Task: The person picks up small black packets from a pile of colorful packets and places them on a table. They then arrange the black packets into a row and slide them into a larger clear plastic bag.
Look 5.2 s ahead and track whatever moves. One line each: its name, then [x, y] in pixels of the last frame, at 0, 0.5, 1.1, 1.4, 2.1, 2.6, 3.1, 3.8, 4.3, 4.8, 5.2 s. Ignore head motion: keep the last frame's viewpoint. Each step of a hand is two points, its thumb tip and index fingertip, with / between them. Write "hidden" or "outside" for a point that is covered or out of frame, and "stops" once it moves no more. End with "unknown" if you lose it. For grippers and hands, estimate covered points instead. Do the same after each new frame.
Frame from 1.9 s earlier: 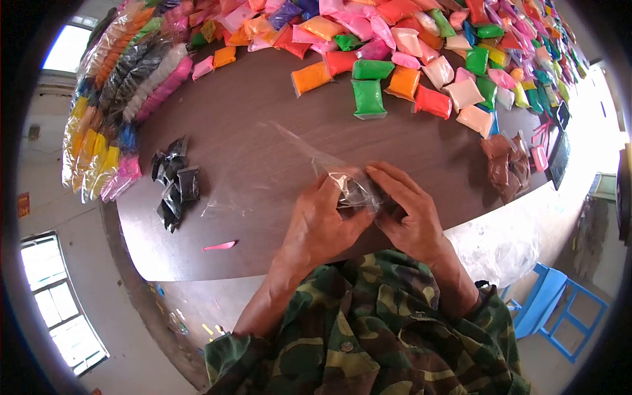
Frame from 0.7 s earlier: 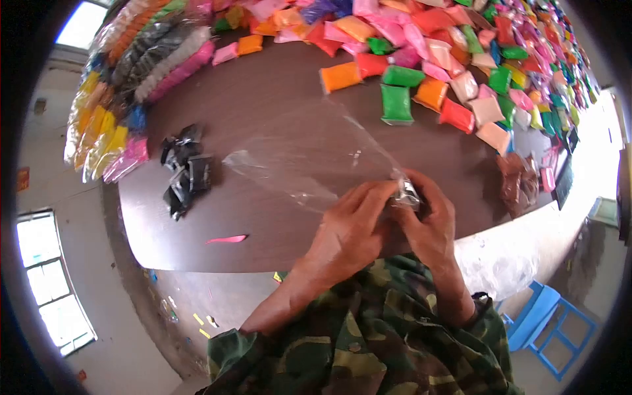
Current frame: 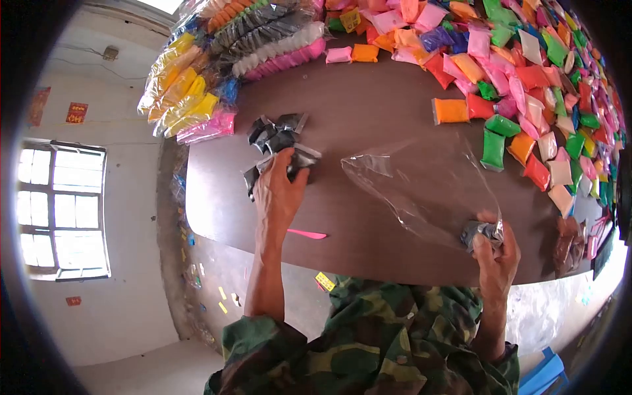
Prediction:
clear plastic bag: [427, 190] [426, 190] [424, 192] [421, 181] [423, 178] [425, 180] [421, 186] [424, 187] stops
bunch of black packets: [253, 182] [257, 176] [277, 202] [423, 238] [449, 229] [455, 227] [458, 228] [460, 228] [465, 223] [463, 223] [459, 226]
bunch of black packets: [299, 162] [278, 167] stops
left hand: [301, 168]/[287, 152] [272, 174]/[257, 165] [287, 210]/[275, 186] [433, 252]/[428, 220] [458, 241]/[456, 216] [463, 239]/[461, 219] [462, 242]/[460, 211] [456, 244]/[456, 218] [441, 261]/[453, 216] [437, 262]/[447, 224] [251, 167]/[242, 168]
right hand: [478, 237]/[483, 216] [477, 240]/[483, 218] [475, 240]/[484, 218] [473, 239]/[481, 217] [470, 237]/[481, 217] [471, 237]/[482, 215] [470, 240]/[481, 217] [471, 237]/[481, 217] [464, 234]/[481, 211] stops

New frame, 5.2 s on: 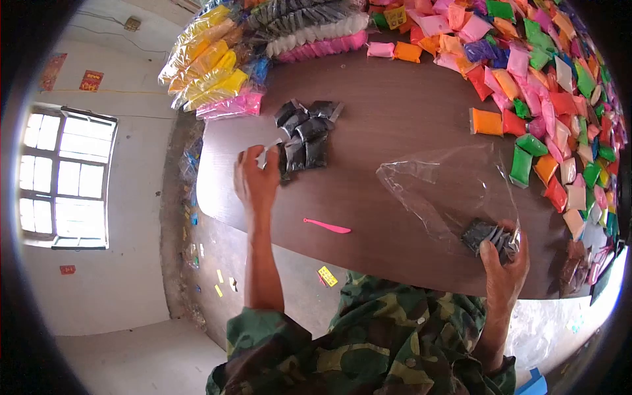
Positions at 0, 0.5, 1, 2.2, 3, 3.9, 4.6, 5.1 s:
clear plastic bag: [457, 195] [455, 197] [456, 195] [468, 187] [467, 188] [466, 187] [465, 186] [463, 191]
bunch of black packets: [483, 236] [481, 234] [483, 235] [499, 233] [496, 235] [494, 234] [492, 233] [495, 228]
bunch of black packets: [274, 163] [275, 175] [276, 180] [465, 222] [458, 224] [463, 223] stops
left hand: [278, 151]/[267, 151] [273, 170]/[261, 168] [276, 183]/[270, 175] [463, 240]/[473, 196] [453, 235]/[472, 199] [448, 230]/[464, 199] [449, 234]/[461, 202] [451, 235]/[462, 206]
right hand: [486, 244]/[502, 223] [487, 246]/[504, 223] [487, 247]/[503, 224] [482, 244]/[504, 224] [474, 258]/[503, 224] [478, 259]/[505, 226] [479, 255]/[504, 225] [495, 261]/[520, 237]

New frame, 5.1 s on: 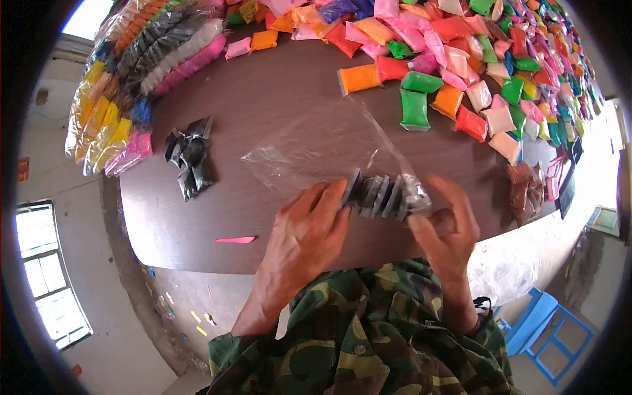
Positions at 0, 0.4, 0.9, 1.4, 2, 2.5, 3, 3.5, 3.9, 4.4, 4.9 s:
bunch of black packets: [196, 180] [196, 180] [196, 180] [199, 176] [229, 196] [235, 196] [244, 207] [247, 228] [324, 166] [329, 188] [329, 181]
left hand: [345, 212]/[344, 178] [346, 218]/[348, 188] [270, 203]/[260, 186] [208, 180]/[189, 175] [213, 199]/[200, 189] [227, 195]/[217, 189] [238, 206]/[229, 189] [243, 228]/[231, 196] [331, 173]/[311, 164] [337, 202]/[323, 170] [338, 192]/[321, 168]
right hand: [412, 222]/[434, 186] [371, 254]/[358, 226] [366, 231]/[352, 197] [356, 237]/[352, 202] [362, 237]/[355, 205] [357, 237]/[354, 204] [356, 236]/[353, 203] [356, 235]/[353, 204] [356, 234]/[354, 196] stops

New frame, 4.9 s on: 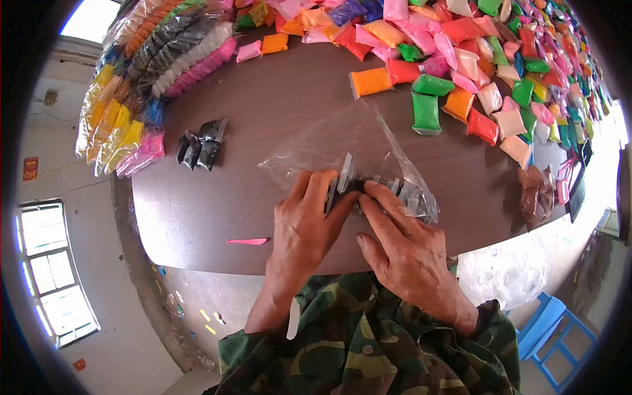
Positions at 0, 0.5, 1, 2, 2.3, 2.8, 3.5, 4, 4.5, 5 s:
bunch of black packets: [210, 144] [210, 144] [210, 144] [210, 144] [210, 144] [210, 144] [210, 144] [218, 171] [218, 173] [215, 178]
left hand: [350, 196]/[334, 172] [337, 212]/[343, 163] [334, 213]/[344, 166] [342, 211]/[333, 168] [341, 217]/[323, 172] [344, 213]/[338, 175] [222, 181]/[207, 168] [218, 184]/[202, 168] [203, 146]/[197, 129] [221, 182]/[205, 172]
right hand: [366, 238]/[367, 198] [367, 239]/[368, 201] [369, 237]/[358, 202] [361, 246]/[356, 217] [381, 283]/[380, 273] [465, 225]/[461, 195] [462, 221]/[457, 195] [463, 216]/[457, 194] stops

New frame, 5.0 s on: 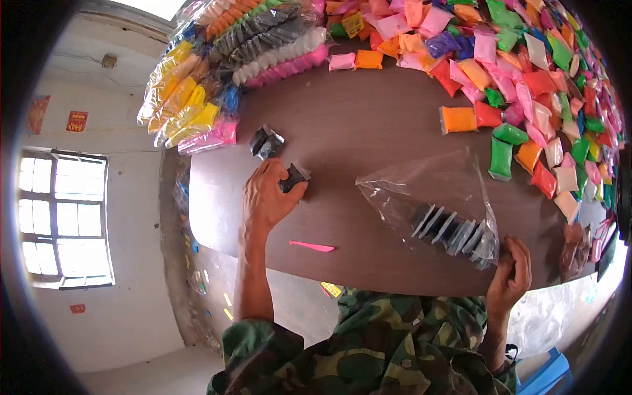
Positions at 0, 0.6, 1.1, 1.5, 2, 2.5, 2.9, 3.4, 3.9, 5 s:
bunch of black packets: [292, 179] [292, 185] [302, 206] [362, 258] [415, 288] [404, 301] [394, 269] [402, 207] [407, 208] [409, 209]
left hand: [299, 185]/[284, 171] [290, 179]/[280, 175] [308, 202]/[300, 189] [368, 267]/[353, 231] [421, 305]/[415, 264] [403, 320]/[413, 283] [396, 287]/[390, 256] [408, 214]/[393, 193] [420, 212]/[401, 198] [389, 221]/[401, 189]
right hand: [511, 258]/[510, 240] [510, 258]/[509, 241] [509, 259]/[510, 241] [488, 287]/[494, 270] [407, 315]/[426, 267] [412, 318]/[424, 280] [434, 320]/[457, 287] [480, 267]/[514, 233] [483, 260]/[501, 233] [490, 250]/[494, 230]

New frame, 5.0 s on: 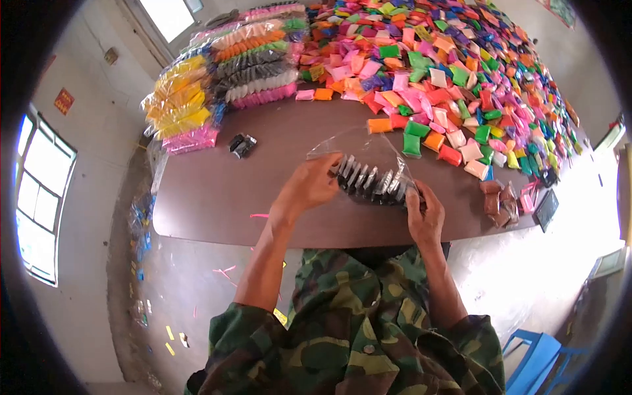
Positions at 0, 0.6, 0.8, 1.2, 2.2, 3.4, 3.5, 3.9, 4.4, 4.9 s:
bunch of black packets: [243, 145] [243, 145] [243, 145] [244, 143] [260, 185] [263, 190] [266, 192] [267, 194] [274, 190] [262, 185]
left hand: [331, 176]/[339, 156] [331, 182]/[337, 162] [321, 177]/[317, 161] [245, 145]/[234, 135] [256, 179]/[247, 170] [261, 182]/[256, 178] [264, 185]/[259, 181] [268, 188]/[263, 181] [276, 195]/[275, 179] [267, 188]/[264, 171]

